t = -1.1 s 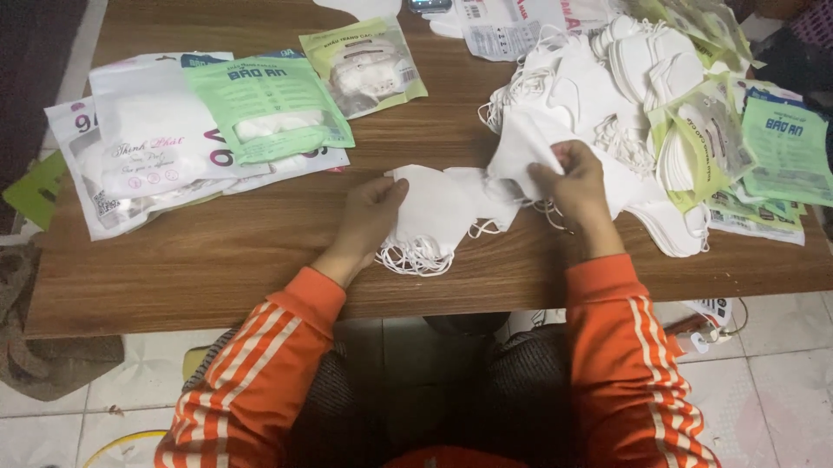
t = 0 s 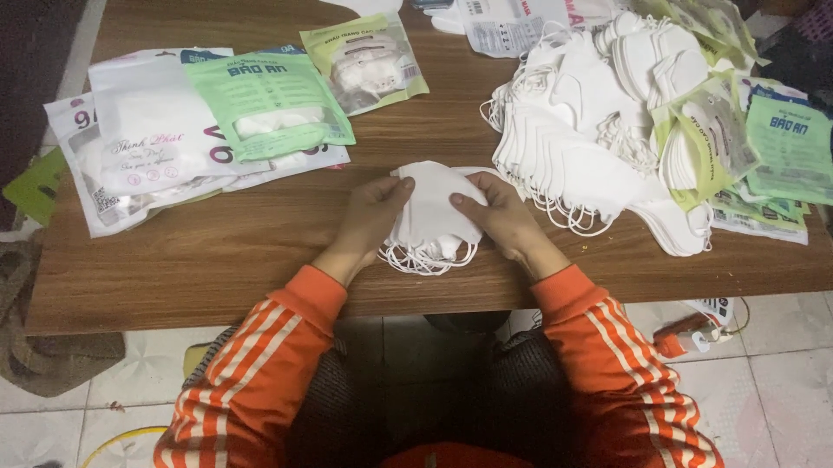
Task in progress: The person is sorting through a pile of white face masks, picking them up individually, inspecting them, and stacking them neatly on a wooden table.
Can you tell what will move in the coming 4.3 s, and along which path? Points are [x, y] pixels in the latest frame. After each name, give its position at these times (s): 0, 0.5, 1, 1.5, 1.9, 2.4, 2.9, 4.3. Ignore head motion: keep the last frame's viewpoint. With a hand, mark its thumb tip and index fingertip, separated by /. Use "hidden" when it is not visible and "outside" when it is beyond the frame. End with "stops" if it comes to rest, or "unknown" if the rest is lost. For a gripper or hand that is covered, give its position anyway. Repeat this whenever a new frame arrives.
white face mask: [479, 178] [483, 196] [478, 195] [486, 210] [518, 178] [448, 215] [447, 219] [439, 204]
left hand: [416, 178]/[421, 185] [402, 175]/[407, 178] [401, 172]/[406, 175] [405, 176]/[409, 178] [408, 178]/[409, 178] [419, 187]/[422, 189] [427, 194]/[428, 194] [412, 181]/[406, 186]
right hand: [450, 195]/[453, 186] [496, 174]/[497, 161] [491, 198]/[491, 175] [494, 205]/[496, 183] [525, 175]/[541, 139] [454, 209]/[458, 194] [448, 214]/[453, 199] [615, 154]/[625, 150]

